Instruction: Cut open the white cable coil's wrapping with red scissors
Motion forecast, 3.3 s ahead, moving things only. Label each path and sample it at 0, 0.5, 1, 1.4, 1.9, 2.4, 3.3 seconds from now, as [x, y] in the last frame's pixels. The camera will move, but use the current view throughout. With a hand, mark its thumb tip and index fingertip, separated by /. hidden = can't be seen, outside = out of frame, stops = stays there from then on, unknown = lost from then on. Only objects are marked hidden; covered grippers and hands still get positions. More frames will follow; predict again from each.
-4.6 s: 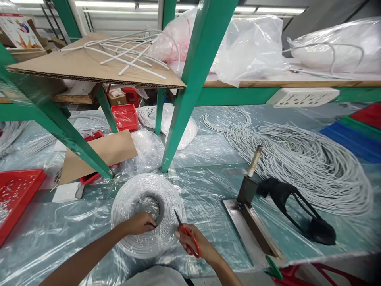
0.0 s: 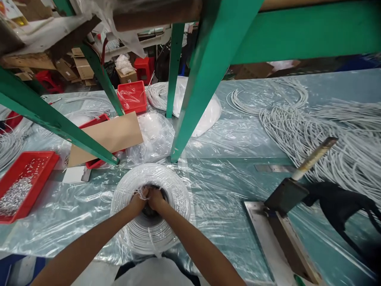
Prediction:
plastic-wrapped white cable coil: [151, 208] [151, 207] [151, 207] [151, 208] [148, 212] [145, 220] [132, 247]
left hand: [144, 198]/[151, 196] [152, 199]/[152, 200] [150, 195]/[156, 194] [126, 203]/[131, 200] [138, 210]/[141, 201] [146, 218]/[154, 214] [138, 260]/[148, 249]
right hand: [147, 201]/[147, 196] [146, 216]/[149, 215] [143, 215]/[147, 214] [143, 217]/[144, 218] [155, 218]/[156, 220] [149, 225]/[147, 230] [130, 272]/[122, 273]

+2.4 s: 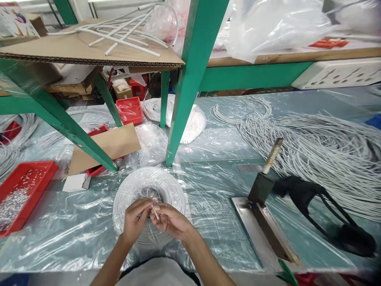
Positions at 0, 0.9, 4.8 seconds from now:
red-handled scissors: [326, 43] [326, 43] outside
plastic-wrapped white cable coil: [149, 207] [144, 214] [148, 199]
left hand: [150, 206]/[156, 203] [148, 227]/[155, 219] [153, 193]/[155, 191]
right hand: [154, 207]/[151, 214] [145, 226]/[140, 223] outside

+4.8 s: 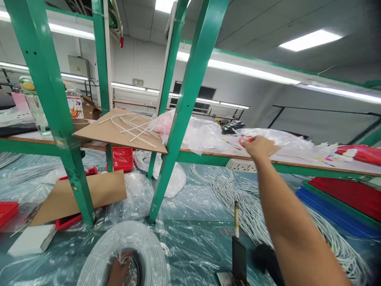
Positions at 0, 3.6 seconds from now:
red-handled scissors: [247, 141] [233, 152]
plastic-wrapped white cable coil: [124, 266] [123, 282]
left hand: [132, 257]/[133, 255] outside

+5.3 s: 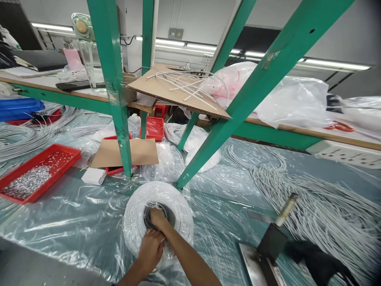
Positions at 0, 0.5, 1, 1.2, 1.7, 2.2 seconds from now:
left hand: [161, 240]/[167, 241] [160, 224]/[164, 219] [150, 194]/[151, 185] [151, 196]/[150, 184] [143, 192]/[142, 183] [147, 199]/[149, 192]
right hand: [147, 214]/[149, 212] [153, 203]/[152, 200] [153, 189]/[149, 182] [157, 192]/[156, 183] [167, 259]/[167, 251] [163, 254]/[161, 253]

